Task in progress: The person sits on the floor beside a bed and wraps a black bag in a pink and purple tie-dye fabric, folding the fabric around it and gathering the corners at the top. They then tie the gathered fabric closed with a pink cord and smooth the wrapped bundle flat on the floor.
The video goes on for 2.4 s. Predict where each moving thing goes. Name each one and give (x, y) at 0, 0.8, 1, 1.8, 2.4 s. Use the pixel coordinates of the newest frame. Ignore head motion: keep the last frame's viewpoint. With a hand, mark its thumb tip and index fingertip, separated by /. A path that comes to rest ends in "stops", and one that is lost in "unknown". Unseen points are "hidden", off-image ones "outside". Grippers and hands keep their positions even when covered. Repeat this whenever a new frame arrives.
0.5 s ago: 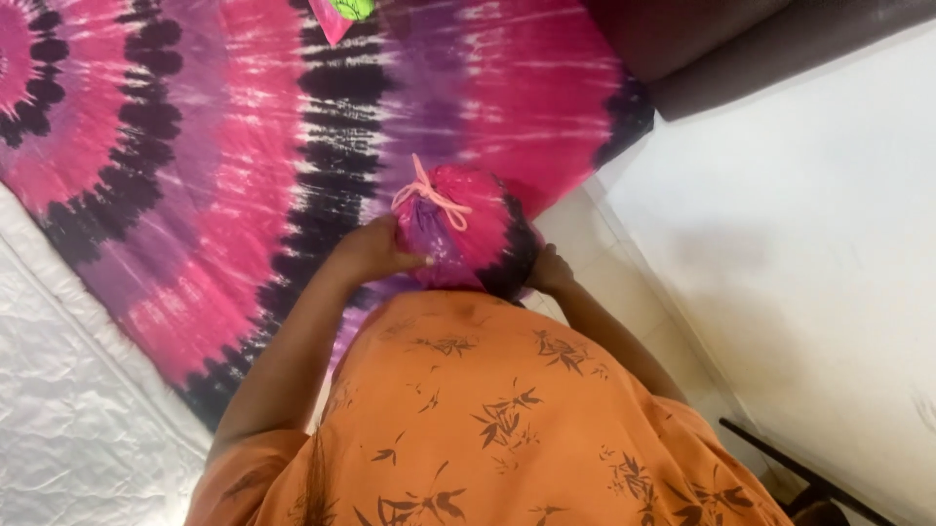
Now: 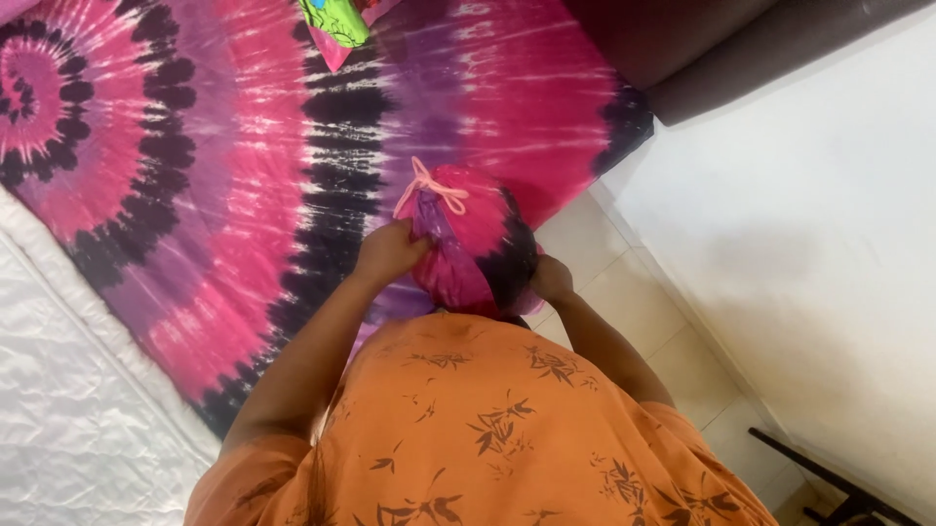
pink, purple and black tie-dye bolster with pink cord: (471, 244) (417, 166) (369, 169) (384, 163) (372, 168)
left hand: (432, 241)/(411, 246) (215, 177)/(220, 175) (198, 210)/(170, 200) (333, 194)/(330, 214) (312, 189)/(318, 219)
right hand: (531, 269)/(533, 266) (478, 161)/(476, 152) (394, 166)/(404, 162) (596, 175)/(637, 167) (613, 159)/(635, 172)

